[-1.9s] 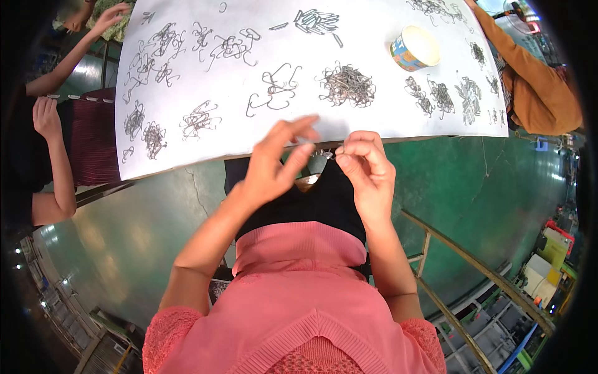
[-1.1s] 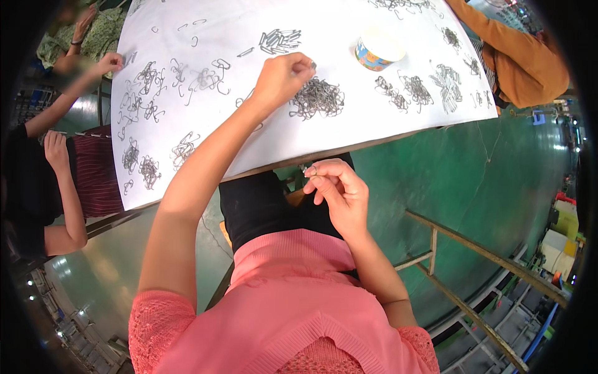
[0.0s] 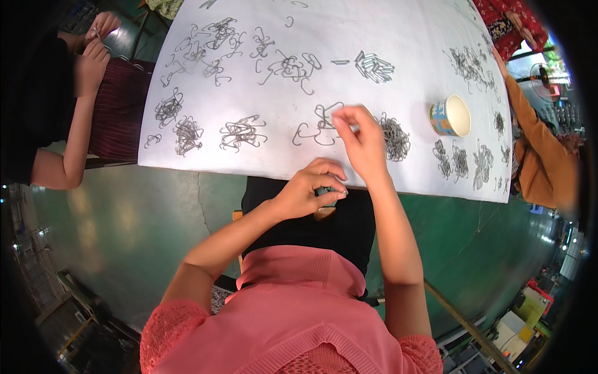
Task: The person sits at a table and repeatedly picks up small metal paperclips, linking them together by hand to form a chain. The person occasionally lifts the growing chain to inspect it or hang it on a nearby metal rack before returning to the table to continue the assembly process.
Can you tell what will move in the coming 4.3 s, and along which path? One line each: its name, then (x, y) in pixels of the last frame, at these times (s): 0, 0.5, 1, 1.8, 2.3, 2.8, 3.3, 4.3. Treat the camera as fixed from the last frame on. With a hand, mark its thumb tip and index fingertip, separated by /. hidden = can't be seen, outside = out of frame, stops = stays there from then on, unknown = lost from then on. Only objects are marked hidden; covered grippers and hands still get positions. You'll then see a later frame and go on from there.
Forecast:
left hand: (340, 200)/(344, 195) (346, 204)/(346, 199) (345, 203)/(346, 199) (346, 201)/(346, 196) (347, 201)/(349, 198) (344, 201)/(355, 186) (347, 202)/(347, 198) (340, 199)/(351, 184)
right hand: (337, 120)/(337, 115) (309, 81)/(303, 80) (296, 76)/(296, 74) (278, 65)/(282, 67) (293, 37)/(285, 41) (235, 80)/(242, 77) (270, 38)/(266, 41) (222, 86)/(228, 80)

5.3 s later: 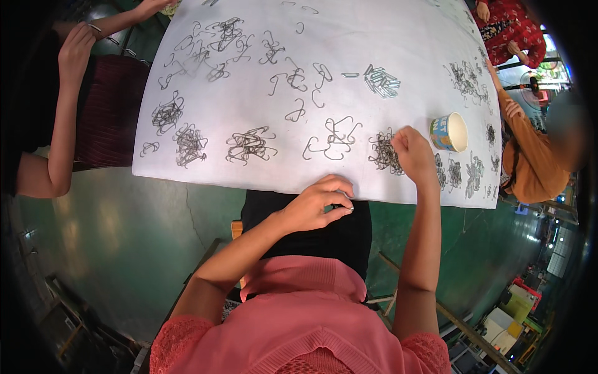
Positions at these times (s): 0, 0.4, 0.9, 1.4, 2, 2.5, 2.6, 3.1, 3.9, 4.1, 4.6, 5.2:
bent wire hook: hidden hidden (287, 61) (291, 62) (288, 63) (288, 63) (288, 63) (288, 64) (283, 66) (245, 123) hidden hidden
right hand: (394, 141)/(400, 139) (329, 85)/(331, 84) (300, 65)/(297, 66) (300, 78)/(304, 76) (396, 142)/(399, 133) (284, 95)/(286, 93) (268, 115)/(271, 112) (295, 62)/(300, 62) (286, 69)/(288, 67) (255, 123)/(256, 117) (333, 62)/(333, 63) (322, 61)/(319, 68)

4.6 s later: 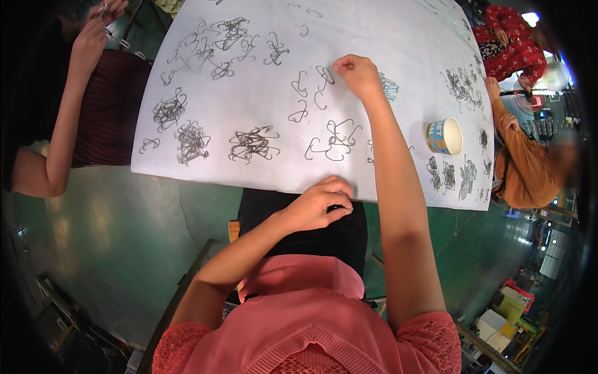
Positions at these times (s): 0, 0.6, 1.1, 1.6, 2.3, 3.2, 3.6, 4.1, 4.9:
long chain of metal clips and hooks: hidden (345, 208) (340, 207) (341, 205) (349, 214) (357, 216) (364, 212) (367, 220) (367, 214)
flat silver clip: (351, 79) (351, 79) (351, 79) (351, 79) (351, 79) (351, 79) (351, 79) (344, 73) (385, 198)
bent wire hook: (324, 74) (327, 68) (452, 166) hidden hidden hidden hidden hidden hidden
left hand: (346, 215)/(349, 210) (343, 214)/(346, 209) (334, 209)/(338, 204) (335, 208)/(339, 203) (344, 219)/(347, 213) (349, 215)/(352, 204) (354, 211)/(359, 194) (341, 71)/(330, 67) (378, 194)/(374, 193)
right hand: (334, 66)/(334, 67) (325, 65)/(322, 71) (456, 168)/(455, 165) (384, 179)/(398, 170) (332, 74)/(330, 76) (370, 211)/(364, 211) (376, 215)/(375, 213) (383, 222)/(380, 221) (374, 213)/(382, 210)

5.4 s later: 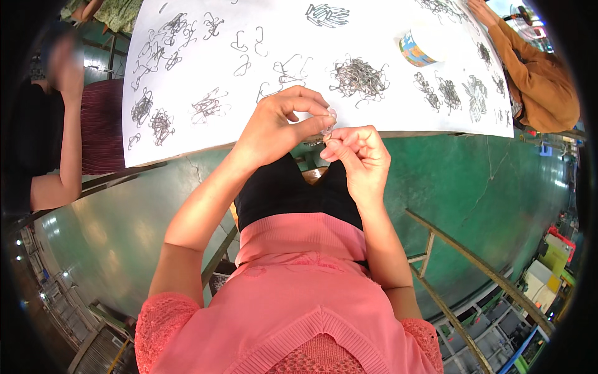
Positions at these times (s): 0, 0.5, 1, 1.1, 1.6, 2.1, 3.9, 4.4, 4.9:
long chain of metal clips and hooks: (320, 140) (336, 149) (343, 162) (346, 162) (349, 159) (357, 166) (422, 175) (437, 278) (427, 369)
left hand: (324, 121)/(330, 117) (318, 150)/(321, 141) (315, 156)/(317, 150) (314, 156)/(317, 148) (319, 160)/(320, 151) (320, 163)/(322, 155) (400, 110)/(407, 95) (391, 126)/(417, 126) (394, 113)/(407, 121)
right hand: (334, 141)/(344, 141) (335, 101)/(336, 100) (305, 57)/(303, 55) (314, 56)/(310, 52) (298, 63)/(295, 68) (257, 36)/(257, 38) (527, 242)/(529, 227) unknown

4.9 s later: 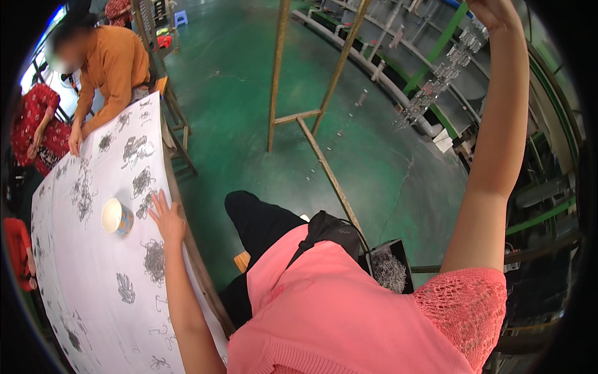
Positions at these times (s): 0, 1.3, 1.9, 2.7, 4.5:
long chain of metal clips and hooks: (363, 96) (444, 67) (426, 97) stops
short chain of metal clips and hooks: hidden hidden hidden (366, 144) (376, 155)
left hand: (176, 220)/(178, 207) (175, 222)/(178, 215) (171, 221)/(174, 214) (166, 223)/(172, 216) (148, 213)/(163, 248)

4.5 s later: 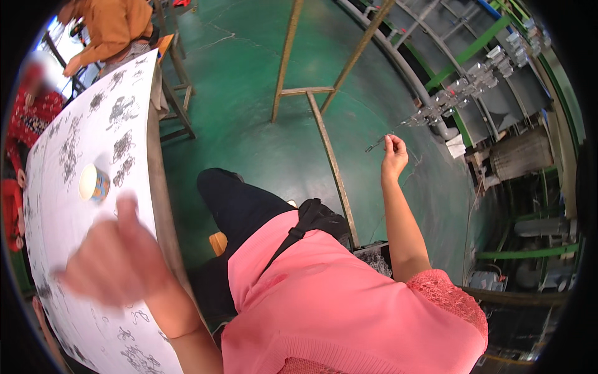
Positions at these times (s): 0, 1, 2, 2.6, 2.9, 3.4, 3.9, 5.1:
short chain of metal clips and hooks: (376, 144) (188, 161) (176, 269) (178, 275) (179, 279) (177, 288) (173, 286) (156, 269)
flat silver clip: hidden hidden (142, 274) (168, 274) (171, 282) hidden hidden hidden
bent wire hook: hidden hidden (141, 327) (141, 327) (141, 327) (145, 327) (134, 315) hidden
left hand: (76, 218)/(99, 253) (77, 295)/(78, 288) (143, 276)/(143, 275) (173, 279)/(172, 277) (178, 286)/(172, 285) (182, 288)/(176, 290) (178, 287)/(173, 288) (108, 273)/(107, 274)
right hand: (378, 133)/(379, 133) (193, 147)/(193, 146) (177, 256)/(176, 254) (184, 273)/(182, 270) (187, 274)/(181, 272) (142, 318)/(139, 316) (135, 305)/(134, 304) (158, 265)/(155, 262)

